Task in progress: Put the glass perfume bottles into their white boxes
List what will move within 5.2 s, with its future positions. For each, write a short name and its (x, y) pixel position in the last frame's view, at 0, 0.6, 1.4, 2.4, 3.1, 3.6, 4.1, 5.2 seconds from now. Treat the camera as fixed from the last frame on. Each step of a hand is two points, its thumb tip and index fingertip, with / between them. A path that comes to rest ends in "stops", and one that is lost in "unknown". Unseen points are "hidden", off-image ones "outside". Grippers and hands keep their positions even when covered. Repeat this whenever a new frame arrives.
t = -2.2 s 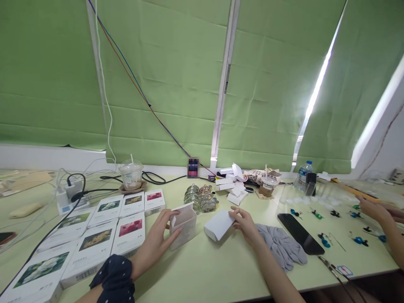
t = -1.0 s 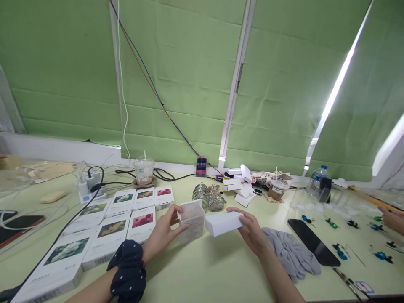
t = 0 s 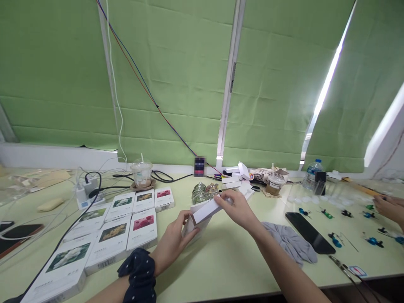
white perfume box with green picture: (194, 228) (194, 225) (198, 224) (198, 223) (199, 224) (199, 223) (200, 222) (213, 229)
left hand: (195, 228)/(193, 216) (196, 227)/(193, 216) (191, 224)/(189, 209) (192, 225)/(190, 211) (192, 224)/(193, 209) (192, 224)/(191, 209) (193, 226)/(190, 208) (201, 245)/(209, 223)
right hand: (216, 196)/(219, 205) (199, 226)/(204, 216) (205, 217)/(204, 216) (207, 220)/(207, 213) (210, 217)/(210, 208) (210, 217)/(210, 207) (205, 227)/(206, 206) (212, 225)/(207, 222)

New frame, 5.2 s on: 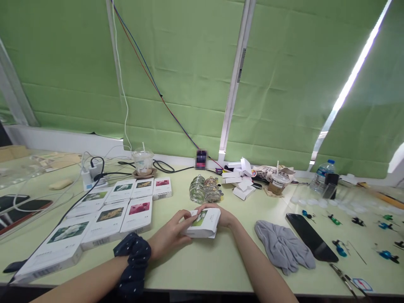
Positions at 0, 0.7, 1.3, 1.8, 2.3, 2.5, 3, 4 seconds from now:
white perfume box with green picture: (204, 222) (227, 214) (245, 216) (247, 212) (248, 215) (248, 214) (239, 212) (237, 215)
white perfume box with pink picture: (162, 187) (162, 187) (162, 187) (177, 199) (178, 211) (177, 212) (178, 214) (181, 216)
left hand: (190, 236)/(200, 216) (181, 201)/(176, 186) (177, 199)/(172, 188) (180, 212)/(187, 202) (179, 230)/(190, 221) (179, 236)/(191, 223) (179, 242)/(188, 230) (181, 237)/(193, 221)
right hand: (203, 218)/(199, 215) (231, 213)/(228, 206) (249, 226)/(250, 211) (259, 227)/(251, 207) (255, 224)/(254, 213) (241, 222)/(251, 209) (248, 228)/(243, 208) (239, 230)/(229, 219)

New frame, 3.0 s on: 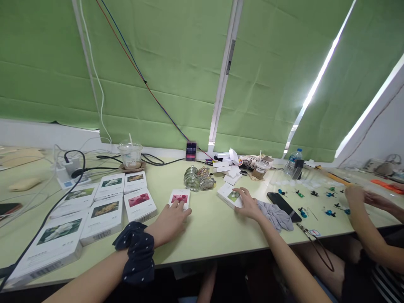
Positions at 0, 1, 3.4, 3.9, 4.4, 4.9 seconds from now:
white perfume box with pink picture: (179, 200) (182, 202) (191, 206) stops
white cardboard box insert: hidden hidden hidden (239, 171) (247, 168) (246, 166)
left hand: (181, 225)/(188, 214) (182, 221)/(192, 207) (189, 197)/(185, 190) (188, 196)/(185, 190) (186, 196)/(184, 190) (186, 194)/(187, 192)
right hand: (239, 207)/(233, 191) (231, 209)/(223, 202) unknown

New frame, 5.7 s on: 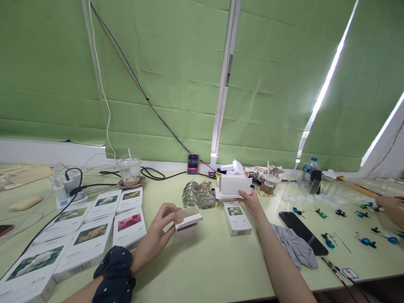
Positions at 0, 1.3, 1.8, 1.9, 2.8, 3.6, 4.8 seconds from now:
white perfume box with pink picture: (187, 226) (191, 237) (190, 235) (190, 235) (186, 235) (180, 233) (234, 210)
white cardboard box insert: (235, 185) (203, 201) (205, 204) (205, 205) (201, 218) hidden hidden
left hand: (177, 222)/(181, 225) (190, 234)/(203, 223) (191, 234)/(189, 219) (191, 234)/(186, 220) (193, 237)/(188, 210) (186, 228)/(178, 208) (180, 223)/(183, 209)
right hand: (240, 191)/(241, 184) (210, 205)/(208, 201) (217, 210)/(213, 210) (217, 209)/(213, 209) (214, 217)/(214, 222) (189, 226)/(190, 221) (235, 213)/(241, 203)

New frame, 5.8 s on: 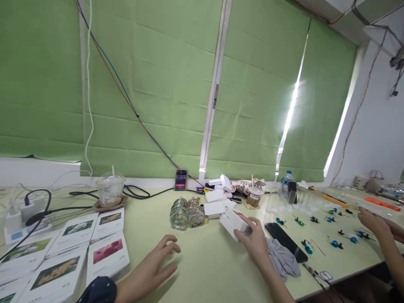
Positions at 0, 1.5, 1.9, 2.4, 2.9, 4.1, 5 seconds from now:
white perfume box with pink picture: (235, 225) (248, 212) stops
white perfume box with pink picture: (108, 257) hidden (140, 257) (149, 245) (160, 249) (172, 255) (173, 256)
white cardboard box insert: (215, 209) (222, 209) (213, 203) (187, 248) (197, 238) (189, 228) (186, 230)
right hand: (239, 229)/(240, 216) (230, 212)/(227, 211) (223, 212)/(225, 209) (199, 246)/(200, 237) (209, 232)/(210, 232) (208, 228)/(201, 226) (202, 228)/(195, 229)

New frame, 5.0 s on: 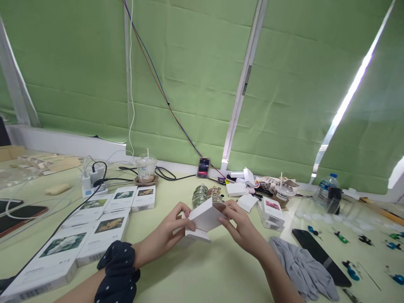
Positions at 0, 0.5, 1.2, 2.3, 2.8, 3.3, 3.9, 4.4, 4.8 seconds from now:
white perfume box with pink picture: (193, 236) (194, 235) (191, 230) (271, 198) (272, 203) stops
white perfume box with yellow picture: (105, 234) (105, 234) (105, 234) (109, 225) (117, 222) (138, 228) (163, 236) (164, 231) (166, 228)
white cardboard box insert: (247, 202) (247, 202) (247, 202) (247, 202) (247, 202) (249, 201) (249, 201) (249, 202) (248, 216)
left hand: (187, 226)/(196, 234) (186, 226)/(194, 232) (187, 221)/(192, 225) (150, 229)/(144, 206) (145, 237)/(143, 219) unknown
right hand: (223, 217)/(216, 216) (210, 224)/(199, 215) (206, 217)/(203, 214) (281, 201)/(281, 202) (282, 202)/(286, 202) (242, 211)/(241, 199) (238, 206)/(238, 199) (239, 210)/(237, 206) (241, 226)/(238, 219)

